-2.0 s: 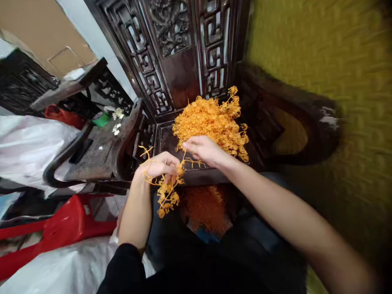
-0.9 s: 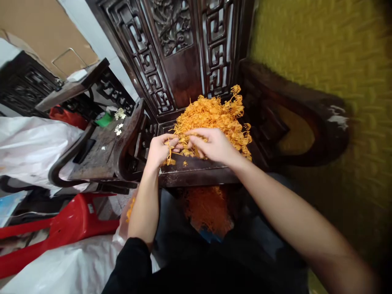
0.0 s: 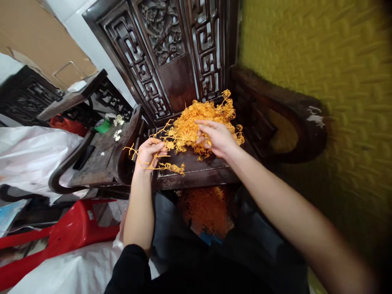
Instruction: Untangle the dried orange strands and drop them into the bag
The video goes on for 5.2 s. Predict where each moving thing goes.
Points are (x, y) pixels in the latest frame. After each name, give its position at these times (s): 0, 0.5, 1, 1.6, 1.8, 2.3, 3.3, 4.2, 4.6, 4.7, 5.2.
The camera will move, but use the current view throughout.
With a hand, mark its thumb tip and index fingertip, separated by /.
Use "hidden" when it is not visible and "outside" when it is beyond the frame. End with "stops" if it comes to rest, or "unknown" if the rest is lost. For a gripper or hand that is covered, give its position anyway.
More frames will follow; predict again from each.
branched orange sprig: (156, 153) (162, 157) (151, 153) (150, 153) (140, 152) (153, 152) (155, 146) (162, 145) (159, 144) (159, 140) (155, 144)
left hand: (165, 145)/(160, 143) (170, 151)/(165, 149) (154, 149)/(149, 147) (151, 146)/(145, 146) (141, 146)/(135, 147) (155, 147)/(150, 145) (160, 134)/(154, 136) (170, 137)/(164, 138) (163, 136)/(159, 138) (157, 133)/(155, 135) (158, 134)/(154, 135)
right hand: (197, 126)/(195, 124) (178, 136)/(180, 145) (192, 126)/(195, 129) (179, 140)/(187, 147) (192, 135)/(197, 139) (182, 146)/(185, 145) (178, 157)/(173, 152) (169, 142)/(169, 139) (174, 146)/(180, 157) (173, 149)/(180, 160) (181, 155)/(173, 152)

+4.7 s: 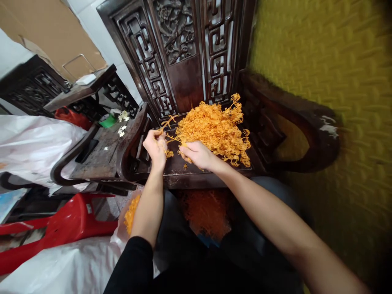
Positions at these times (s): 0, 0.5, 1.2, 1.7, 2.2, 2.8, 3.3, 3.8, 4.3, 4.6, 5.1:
branched orange sprig: (165, 139) (160, 143) (168, 159) (156, 150) (162, 154) (148, 150) (154, 161) (154, 164) (161, 153) (159, 148) (152, 151)
left hand: (163, 132)/(161, 134) (164, 133)/(159, 134) (188, 155)/(185, 156) (158, 127)/(156, 135) (160, 128)/(164, 134) (145, 132)/(148, 138) (176, 154)/(174, 152) (173, 156)/(172, 158) (174, 139)/(174, 138) (169, 135)/(169, 135) (158, 131)/(159, 132)
right hand: (179, 149)/(186, 160) (186, 156)/(178, 152) (181, 156)/(182, 165) (183, 155)/(175, 154) (179, 144)/(178, 146) (194, 145)/(191, 141) (183, 170)/(185, 167) (184, 170)/(186, 165) (177, 173)/(177, 169) (182, 163)/(181, 160) (171, 153)/(171, 161)

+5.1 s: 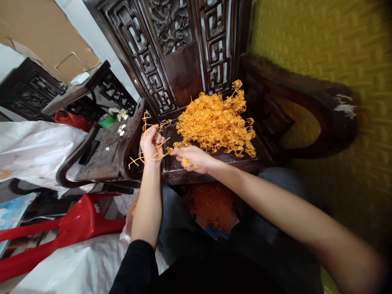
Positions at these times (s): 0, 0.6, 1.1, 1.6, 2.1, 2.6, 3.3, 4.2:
small orange sprig: hidden (185, 97) (180, 144) (198, 157) (199, 145) (193, 151) (167, 142) (169, 146)
left hand: (157, 126)/(158, 127) (166, 138)/(163, 138) (178, 133)/(179, 137) (199, 131)/(198, 140) (195, 130)/(196, 143) (183, 130)/(185, 143) (160, 130)/(165, 136) (176, 136)/(180, 140)
right hand: (173, 148)/(173, 156) (198, 116)/(202, 121) (178, 144)/(178, 143) (197, 123)/(196, 127) (208, 105)/(202, 115) (221, 95)/(221, 110) (211, 105)/(213, 112) (214, 111)/(213, 108)

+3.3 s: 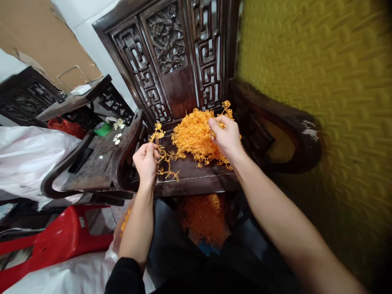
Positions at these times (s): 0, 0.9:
left hand: (156, 142)/(161, 147) (171, 148)/(174, 152)

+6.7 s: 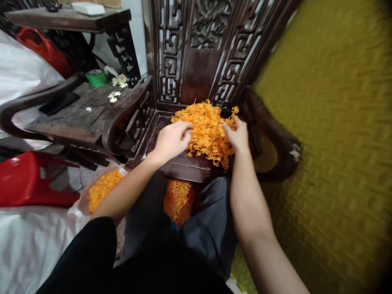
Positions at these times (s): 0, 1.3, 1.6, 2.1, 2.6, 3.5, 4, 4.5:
tangled pile of orange strands: (206, 131) (195, 125) (189, 129) (187, 136) (188, 135) (185, 133) (188, 130) (195, 128)
bushy orange sprig cluster: hidden hidden hidden hidden hidden (207, 126) (249, 59) (298, 54)
left hand: (187, 133)/(194, 129) (188, 126)/(192, 116) (186, 130)/(192, 123) (190, 124)/(190, 117) (188, 131)/(186, 126) (205, 142)/(189, 120) (194, 139)/(183, 123) (206, 124)/(198, 108)
right hand: (224, 123)/(233, 116) (227, 126)/(226, 125) (230, 129)/(238, 112) (201, 132)/(204, 126) (203, 140)/(208, 133) (217, 130)/(217, 131) (301, 1)/(292, 5) (251, 55)/(245, 64)

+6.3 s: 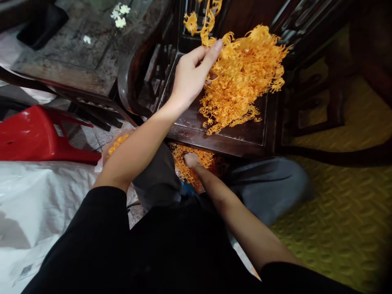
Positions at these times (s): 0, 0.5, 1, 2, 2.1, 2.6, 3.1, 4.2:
bushy orange sprig cluster: (207, 29) (221, 26) (235, 6) (269, 104) (249, 105) (241, 105) (192, 34) (243, 103)
left hand: (225, 43)/(210, 67) (236, 41)/(222, 68) (242, 43)/(225, 71) (274, 81)/(263, 86) (276, 57)/(261, 70) (257, 68)/(242, 58) (206, 18)/(195, 14) (250, 84)/(240, 74)
right hand: (182, 162)/(183, 158) (185, 161)/(186, 158) (221, 154)/(213, 154) unknown

